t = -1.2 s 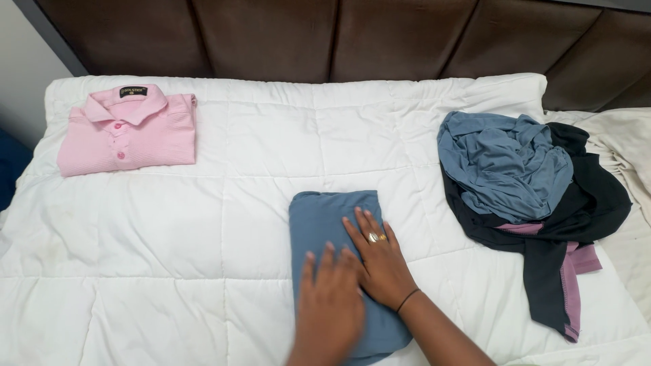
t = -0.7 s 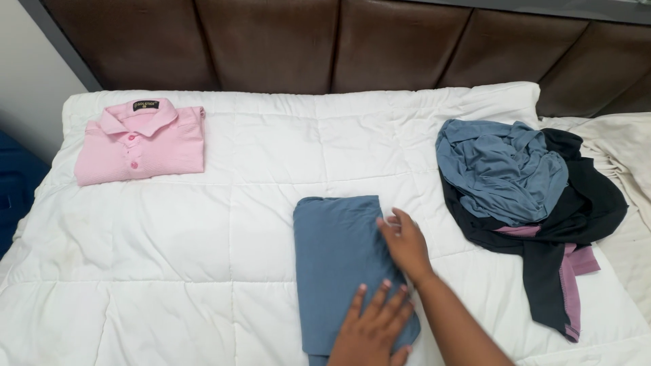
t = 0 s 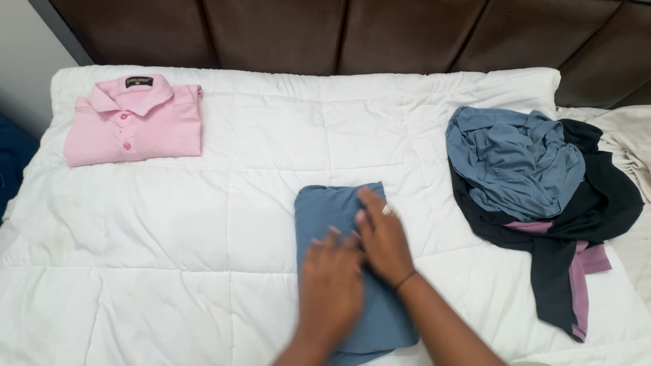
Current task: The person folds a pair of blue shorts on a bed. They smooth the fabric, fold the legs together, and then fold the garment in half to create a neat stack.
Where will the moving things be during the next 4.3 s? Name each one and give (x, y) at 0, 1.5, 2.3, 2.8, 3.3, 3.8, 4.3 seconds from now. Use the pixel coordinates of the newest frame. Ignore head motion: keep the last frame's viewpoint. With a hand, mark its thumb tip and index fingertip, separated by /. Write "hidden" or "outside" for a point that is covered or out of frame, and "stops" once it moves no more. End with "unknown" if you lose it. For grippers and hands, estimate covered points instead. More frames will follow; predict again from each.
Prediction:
folded blue shorts: (351, 271) (351, 271) (356, 279) (300, 223) (168, 111) (124, 91) (138, 108)
left hand: (363, 279)/(362, 255) (355, 279)/(343, 241) (331, 273)/(301, 255) (261, 222)/(245, 187) (117, 110)/(116, 82) (78, 87)/(72, 71) (139, 115)/(129, 91)
right hand: (365, 212)/(363, 194) (367, 272)/(374, 236) (390, 259)/(372, 260) (342, 225)/(334, 198) (202, 114)/(209, 94) (135, 82)/(161, 65) (139, 116)/(139, 88)

